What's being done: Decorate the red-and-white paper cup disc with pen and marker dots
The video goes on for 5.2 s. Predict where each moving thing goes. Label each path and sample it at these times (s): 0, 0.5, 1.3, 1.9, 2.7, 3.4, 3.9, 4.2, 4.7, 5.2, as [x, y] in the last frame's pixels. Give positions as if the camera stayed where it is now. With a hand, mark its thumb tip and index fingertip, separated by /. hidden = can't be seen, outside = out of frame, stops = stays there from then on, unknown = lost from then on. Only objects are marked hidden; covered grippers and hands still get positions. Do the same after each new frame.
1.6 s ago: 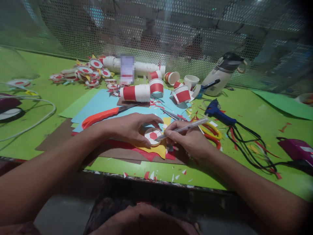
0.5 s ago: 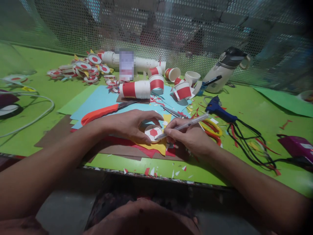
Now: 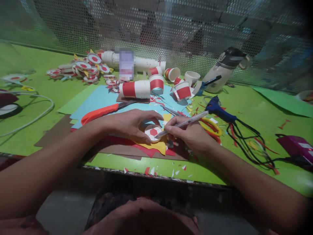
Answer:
silver-grey pen: [182, 125] [180, 124] [183, 118] [185, 121] [183, 123] [184, 122] [187, 121] [184, 123] [183, 126] [183, 127]
left hand: [150, 142]/[162, 121] [151, 142]/[161, 122] [149, 141]/[161, 120] [154, 145]/[157, 126] [144, 148]/[161, 120] [147, 147]/[160, 122] [148, 141]/[160, 121] stops
right hand: [162, 129]/[167, 132] [162, 131]/[166, 133] [167, 121]/[171, 124] [168, 117]/[173, 125] [166, 120]/[169, 127] [169, 117]/[172, 126] [169, 124]/[171, 127] [165, 127]/[168, 129] [165, 127]/[167, 132] [164, 128]/[166, 132]

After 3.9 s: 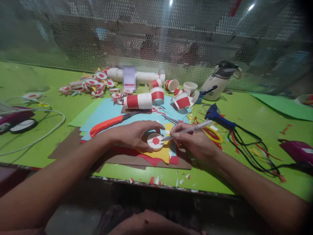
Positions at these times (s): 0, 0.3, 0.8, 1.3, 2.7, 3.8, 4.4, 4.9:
silver-grey pen: [187, 131] [185, 132] [184, 136] stops
right hand: [171, 134]/[173, 137] [167, 137]/[170, 139] [167, 137]/[170, 141] [166, 138]/[169, 142] stops

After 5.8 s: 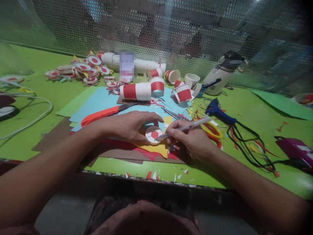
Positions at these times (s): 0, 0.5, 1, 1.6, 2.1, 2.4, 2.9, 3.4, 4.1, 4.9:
silver-grey pen: [183, 129] [183, 129] [188, 122] [192, 121] [190, 123] [190, 123] [188, 124] [185, 128] stops
left hand: [151, 141]/[161, 125] [150, 140]/[161, 125] [148, 141]/[160, 127] [152, 141]/[166, 114] [157, 154]/[167, 117] [150, 141]/[169, 116] [152, 145]/[164, 117] [151, 143]/[164, 116] stops
right hand: [165, 131]/[169, 136] [164, 134]/[169, 139] [173, 120]/[176, 125] [176, 117]/[179, 122] [173, 121]/[176, 126] [174, 123]/[176, 127] [172, 124]/[175, 129] [166, 130]/[169, 135] stops

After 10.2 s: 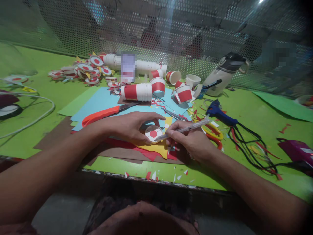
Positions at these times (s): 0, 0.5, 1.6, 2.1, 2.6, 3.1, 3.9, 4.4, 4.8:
silver-grey pen: [183, 129] [182, 131] [184, 128] [184, 129] [183, 130] [184, 129] [196, 120] [199, 122] [199, 118]
left hand: [151, 142]/[164, 119] [151, 140]/[168, 121] [150, 140]/[168, 119] [152, 140]/[168, 119] [151, 140]/[167, 120] [150, 140]/[167, 120] [151, 144]/[163, 117] [152, 144]/[158, 124] [150, 145]/[156, 127]
right hand: [164, 132]/[168, 137] [164, 133]/[169, 139] [166, 129]/[170, 135] [164, 130]/[168, 135] [165, 130]/[169, 135] [166, 129]/[170, 135] [180, 114]/[180, 118] [178, 117]/[178, 119] [191, 109]/[185, 104]

